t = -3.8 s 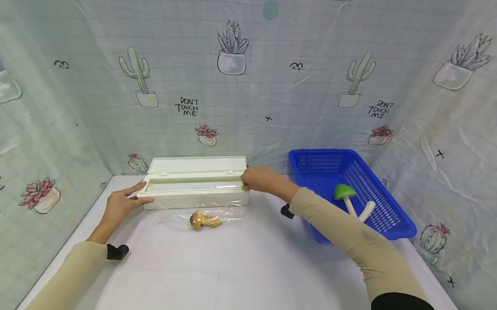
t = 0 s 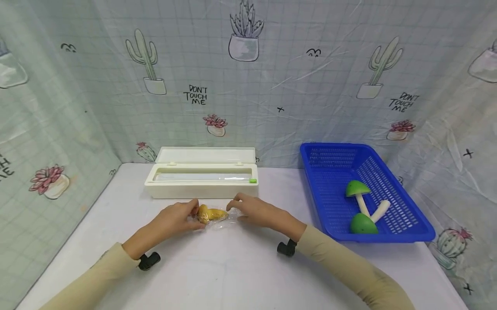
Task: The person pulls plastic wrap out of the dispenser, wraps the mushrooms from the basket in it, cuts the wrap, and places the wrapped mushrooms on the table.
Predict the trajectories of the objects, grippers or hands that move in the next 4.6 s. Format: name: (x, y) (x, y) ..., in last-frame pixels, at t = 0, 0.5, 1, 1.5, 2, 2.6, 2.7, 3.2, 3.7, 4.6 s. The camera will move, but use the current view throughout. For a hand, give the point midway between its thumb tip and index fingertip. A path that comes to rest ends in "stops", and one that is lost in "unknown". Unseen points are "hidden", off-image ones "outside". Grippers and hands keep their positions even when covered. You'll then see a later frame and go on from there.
yellow mushroom: (211, 214) (216, 210) (215, 209) (211, 208) (210, 210) (216, 209) (217, 209) (209, 208) (217, 207) (231, 205)
clear plastic wrap sheet: (216, 218) (218, 213) (215, 211) (211, 210) (211, 211) (218, 209) (219, 209) (211, 205) hidden hidden
left hand: (199, 223) (203, 217) (207, 214) (196, 216) (198, 207) (213, 213) (213, 214) (207, 207) (207, 208) (223, 201)
right hand: (232, 217) (235, 217) (225, 213) (217, 209) (219, 210) (218, 209) (218, 207) (215, 207) (218, 209) (232, 206)

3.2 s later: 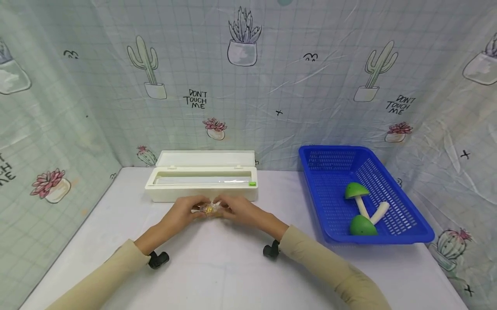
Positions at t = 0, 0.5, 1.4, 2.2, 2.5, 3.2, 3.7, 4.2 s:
yellow mushroom: (209, 209) (216, 209) (230, 206) (252, 199) (255, 196) (263, 184) (268, 175) (275, 162)
left hand: (207, 209) (207, 210) (223, 203) (242, 196) (246, 192) (253, 180) (260, 170) (268, 158)
right hand: (214, 209) (217, 211) (231, 208) (254, 202) (257, 199) (265, 186) (269, 176) (275, 163)

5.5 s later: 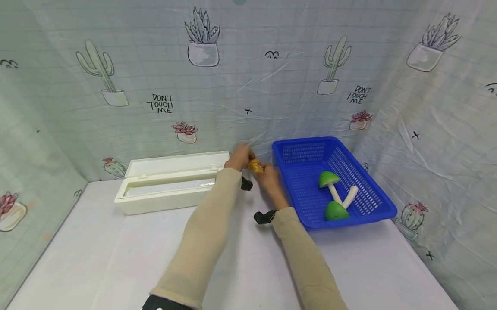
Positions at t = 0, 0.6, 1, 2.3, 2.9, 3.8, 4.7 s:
clear plastic wrap sheet: hidden hidden hidden (189, 186) (190, 184) (186, 182) (178, 180)
left hand: (251, 161) (252, 167) (250, 162) (165, 188) (162, 191) (155, 185) (138, 186)
right hand: (258, 169) (256, 174) (256, 171) (210, 177) (210, 180) (210, 171) (214, 172)

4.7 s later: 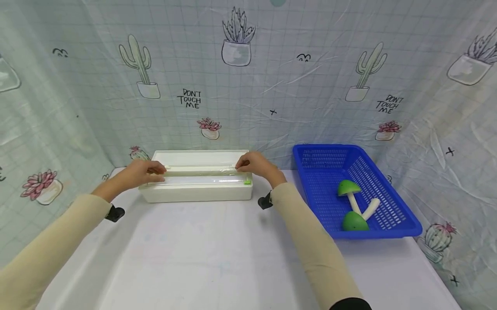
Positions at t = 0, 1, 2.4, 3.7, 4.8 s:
clear plastic wrap sheet: (200, 175) (200, 172) (197, 165) (194, 148) (190, 152)
left hand: (163, 177) (158, 165) (148, 143) (138, 118) (117, 121)
right hand: (234, 170) (237, 161) (235, 142) (236, 123) (236, 130)

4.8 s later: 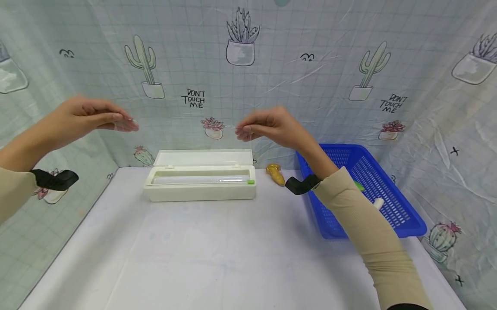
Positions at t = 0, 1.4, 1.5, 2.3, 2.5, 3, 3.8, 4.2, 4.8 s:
clear plastic wrap sheet: (194, 152) (192, 232) (194, 235) (197, 232) stops
left hand: (123, 121) (131, 269) (137, 282) (155, 260) (155, 261) (157, 261) (155, 261) stops
right hand: (240, 130) (238, 277) (238, 280) (239, 283) (241, 283) (252, 288) (294, 223) (317, 185) (344, 162)

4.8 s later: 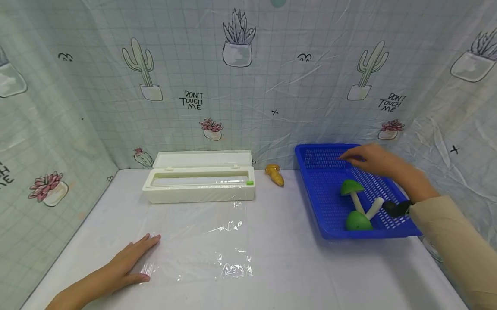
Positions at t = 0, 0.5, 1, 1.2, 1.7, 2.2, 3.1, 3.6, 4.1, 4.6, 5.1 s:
green-capped mushroom with white stem: (353, 194) (353, 194) (351, 192) (344, 183) (338, 182) (337, 180) (333, 173) (332, 174) (326, 169) (322, 167) (312, 164)
right hand: (344, 162) (354, 170) (347, 183) (339, 176) (332, 175) (330, 174) (326, 168) (324, 169) (319, 163) (316, 162) (307, 159)

